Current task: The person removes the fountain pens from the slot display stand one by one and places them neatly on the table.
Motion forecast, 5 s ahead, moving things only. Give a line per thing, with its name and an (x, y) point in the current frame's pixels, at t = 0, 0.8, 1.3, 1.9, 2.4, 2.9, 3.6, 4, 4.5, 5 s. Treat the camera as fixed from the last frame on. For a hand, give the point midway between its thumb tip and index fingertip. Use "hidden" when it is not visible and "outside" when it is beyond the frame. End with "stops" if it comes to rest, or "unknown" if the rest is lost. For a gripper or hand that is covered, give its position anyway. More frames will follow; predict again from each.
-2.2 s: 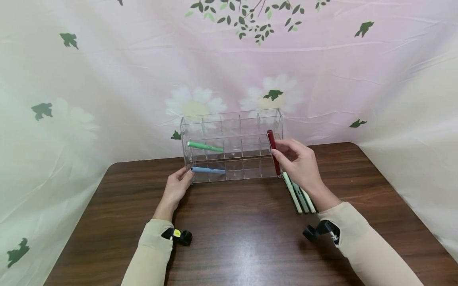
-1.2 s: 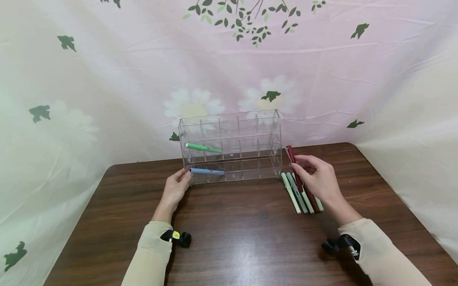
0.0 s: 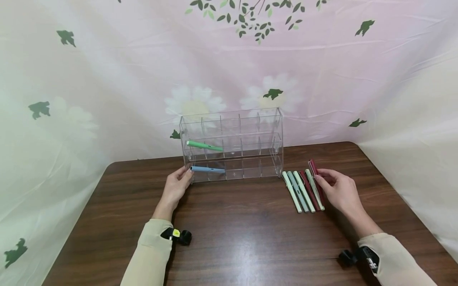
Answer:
right hand: (323, 174) (327, 180) (325, 182) (325, 175) (317, 169) (304, 163) (284, 156) (274, 153) (263, 152) (251, 151)

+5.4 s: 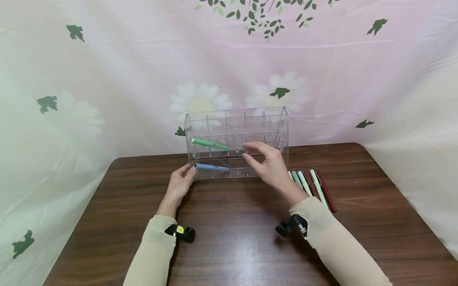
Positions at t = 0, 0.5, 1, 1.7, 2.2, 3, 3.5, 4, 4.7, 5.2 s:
blue fountain pen: (212, 167) (212, 167) (212, 167) (212, 167) (212, 167) (211, 167) (211, 167) (213, 164) (219, 157) (229, 154)
right hand: (247, 151) (233, 156) (224, 162) (214, 166) (212, 167) (210, 167) (210, 166) (212, 162) (219, 154) (230, 152)

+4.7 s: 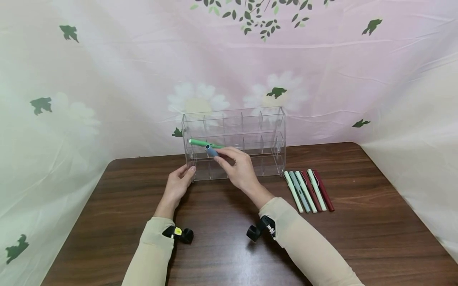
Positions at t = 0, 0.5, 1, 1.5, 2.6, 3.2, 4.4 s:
blue fountain pen: (217, 157) (226, 154) (237, 153) (252, 153) (267, 161) (280, 165) (306, 173)
right hand: (217, 154) (227, 152) (239, 151) (254, 151) (270, 158) (284, 161) (311, 167)

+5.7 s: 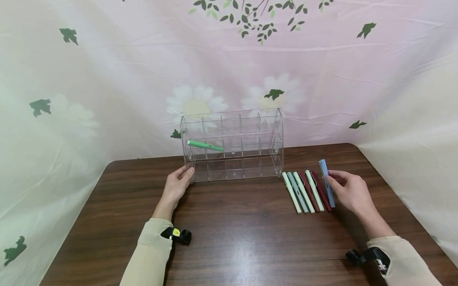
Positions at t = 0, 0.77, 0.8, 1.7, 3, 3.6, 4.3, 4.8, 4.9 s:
right hand: (333, 175) (334, 183) (334, 183) (332, 175) (297, 158) (276, 154) (253, 152) (239, 150) (237, 149)

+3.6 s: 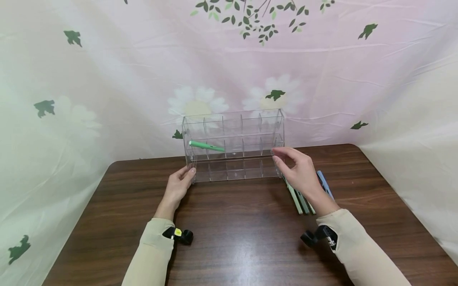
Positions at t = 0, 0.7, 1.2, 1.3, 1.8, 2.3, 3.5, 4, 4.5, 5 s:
bright green fountain pen: (207, 146) (207, 146) (207, 146) (207, 146) (207, 146) (207, 146) (206, 145) (206, 145) (207, 144) (209, 135)
right hand: (278, 154) (254, 153) (240, 150) (238, 149) (228, 147) (215, 146) (204, 146) (203, 145) (204, 142) (207, 131)

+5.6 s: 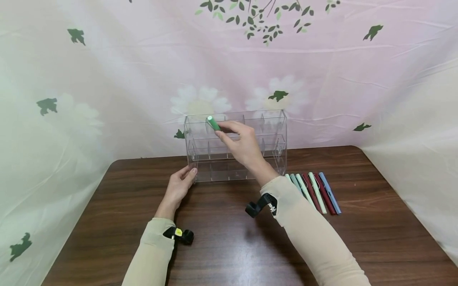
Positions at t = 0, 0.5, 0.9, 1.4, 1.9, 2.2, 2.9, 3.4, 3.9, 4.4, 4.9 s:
bright green fountain pen: (218, 131) (232, 134) (242, 135) (251, 140) (258, 148) (264, 150) (278, 157) (291, 164) (303, 169) (319, 176) (328, 181)
right hand: (218, 128) (232, 131) (243, 132) (251, 136) (259, 143) (264, 145) (280, 153) (294, 158) (307, 163) (323, 168) (334, 172)

